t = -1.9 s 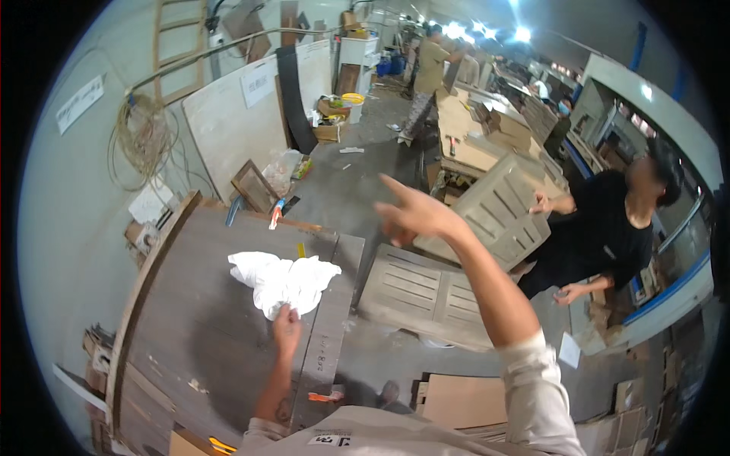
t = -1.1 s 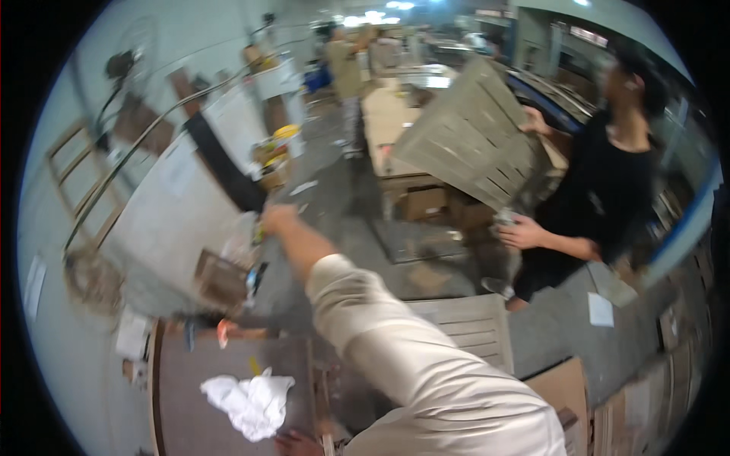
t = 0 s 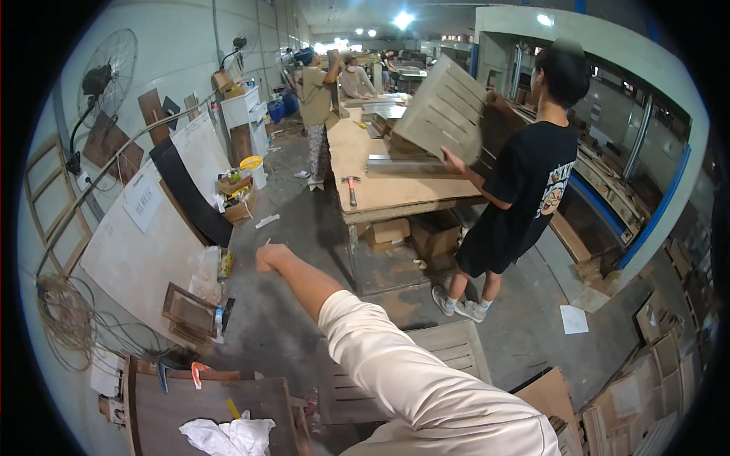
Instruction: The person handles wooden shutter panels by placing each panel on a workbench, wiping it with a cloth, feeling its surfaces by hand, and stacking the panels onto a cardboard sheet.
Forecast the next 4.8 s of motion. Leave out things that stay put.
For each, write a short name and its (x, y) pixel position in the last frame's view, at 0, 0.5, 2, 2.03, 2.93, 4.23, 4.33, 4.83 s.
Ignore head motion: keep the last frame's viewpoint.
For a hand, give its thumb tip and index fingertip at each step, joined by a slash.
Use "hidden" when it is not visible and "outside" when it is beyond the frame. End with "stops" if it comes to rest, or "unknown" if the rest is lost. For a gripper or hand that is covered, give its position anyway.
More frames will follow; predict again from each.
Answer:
right hand: (268, 268)/(269, 266) (291, 264)/(295, 265) (443, 184)/(447, 179) (453, 178)/(458, 171) (459, 178)/(463, 180) (234, 272)/(232, 261) (237, 267)/(236, 253) (225, 260)/(219, 238)

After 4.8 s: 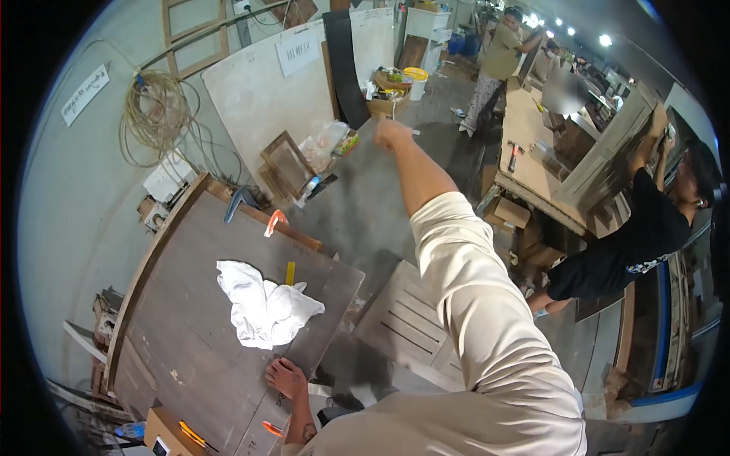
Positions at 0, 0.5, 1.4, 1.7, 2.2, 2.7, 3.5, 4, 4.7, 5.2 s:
slotted wooden shutter panel: (420, 331) (420, 331) (420, 331) (446, 341) (451, 351) (477, 372) outside outside (183, 353) (186, 361)
left hand: (283, 361)/(278, 364) (284, 366)/(281, 369) (279, 366)/(272, 369) (271, 366)/(262, 368) (267, 360)/(258, 364) (272, 345)/(267, 344) (294, 385)/(334, 386) (248, 413)/(265, 399) (198, 409)/(214, 402) (174, 399)/(194, 407)
right hand: (378, 139)/(382, 117) (352, 142)/(361, 129) (394, 365)/(389, 374) (408, 362)/(402, 368) (415, 376)/(410, 376) (478, 389)/(477, 383) outside outside (176, 310)/(192, 308) (207, 321)/(220, 310)

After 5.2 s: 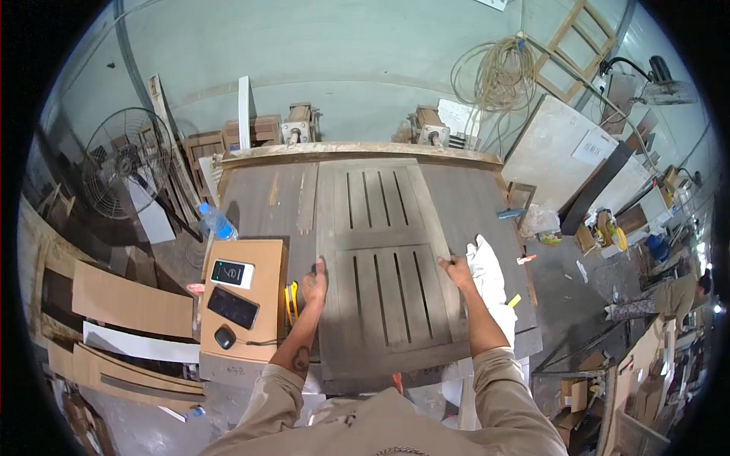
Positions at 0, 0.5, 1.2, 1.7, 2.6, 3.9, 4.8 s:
slotted wooden shutter panel: (382, 256) (374, 251) (368, 253) (368, 247) (372, 248) (371, 243) (365, 251)
left hand: (322, 259)/(322, 281) (335, 288)/(321, 271) (330, 296)/(320, 280) (329, 223)/(308, 213) stops
right hand: (439, 258)/(448, 261) (420, 281)/(434, 261) (420, 291)/(435, 270) (411, 256)/(424, 237) (415, 251)/(424, 236) stops

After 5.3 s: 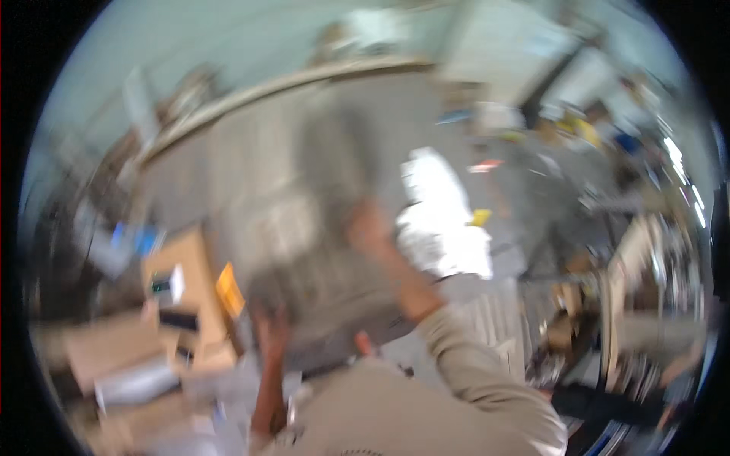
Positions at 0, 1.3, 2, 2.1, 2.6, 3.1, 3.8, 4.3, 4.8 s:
slotted wooden shutter panel: (299, 211) (267, 326) (346, 265) (350, 258) (572, 430) outside outside outside outside
left hand: (276, 316)/(254, 309) (282, 384)/(252, 384) (302, 280)/(311, 284) (302, 281)/(311, 284) (396, 306)/(415, 314) outside outside/(356, 448) (339, 421)/(341, 417) (378, 338)/(374, 341)
right hand: (345, 228)/(350, 214) (308, 358)/(324, 332) (374, 335)/(393, 308) (375, 347)/(387, 317) outside outside outside (307, 440)/(303, 436) (381, 413)/(380, 408)

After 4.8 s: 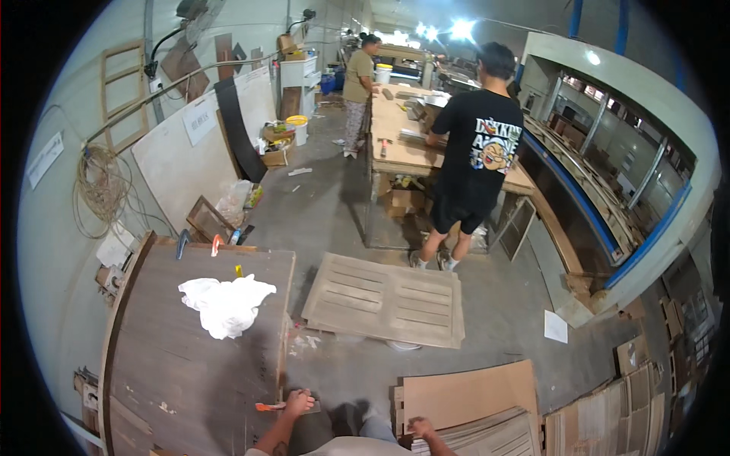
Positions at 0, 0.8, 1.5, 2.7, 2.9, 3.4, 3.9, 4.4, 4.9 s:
slotted wooden shutter panel: (386, 301) (378, 304) (367, 272) (165, 377) (157, 378) (165, 393) (164, 395) (162, 394) (161, 389)
left hand: (304, 392)/(308, 397) (311, 317)/(289, 320) (291, 267)/(289, 268) (158, 413)/(167, 414) (172, 418)/(173, 425) (216, 438)/(201, 442) (221, 447)/(207, 447) (226, 446)/(210, 446) (181, 429)/(167, 430)
right hand: (404, 423)/(400, 421) (440, 348)/(459, 347) (441, 303)/(435, 311) (243, 361)/(238, 358) (230, 361)/(230, 363) (236, 360)/(232, 343) (242, 372)/(233, 354) (238, 373)/(236, 353) (207, 361)/(200, 342)

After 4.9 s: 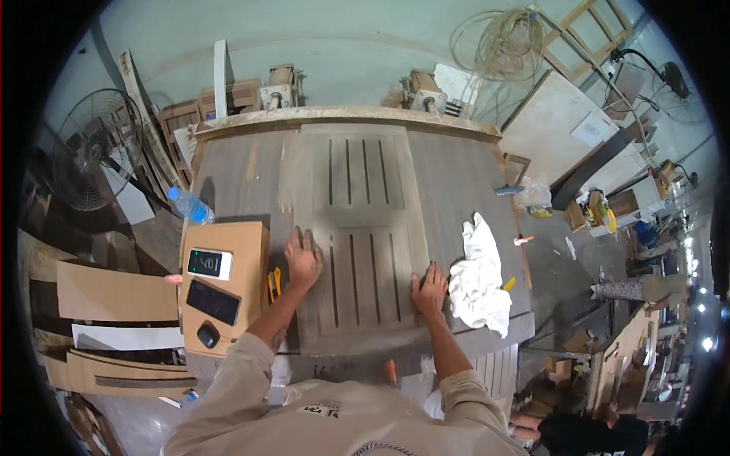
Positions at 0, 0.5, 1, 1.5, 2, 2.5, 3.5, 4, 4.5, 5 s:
left hand: (317, 253)/(306, 233) (309, 200)/(278, 195) (311, 200)/(282, 195) (311, 200)/(283, 194) (311, 201)/(284, 195) (312, 197)/(283, 191) (313, 198)/(284, 192) (316, 236)/(287, 222) (311, 336)/(282, 333) (304, 337)/(288, 341)
right hand: (415, 278)/(433, 264) (406, 246)/(421, 231) stops

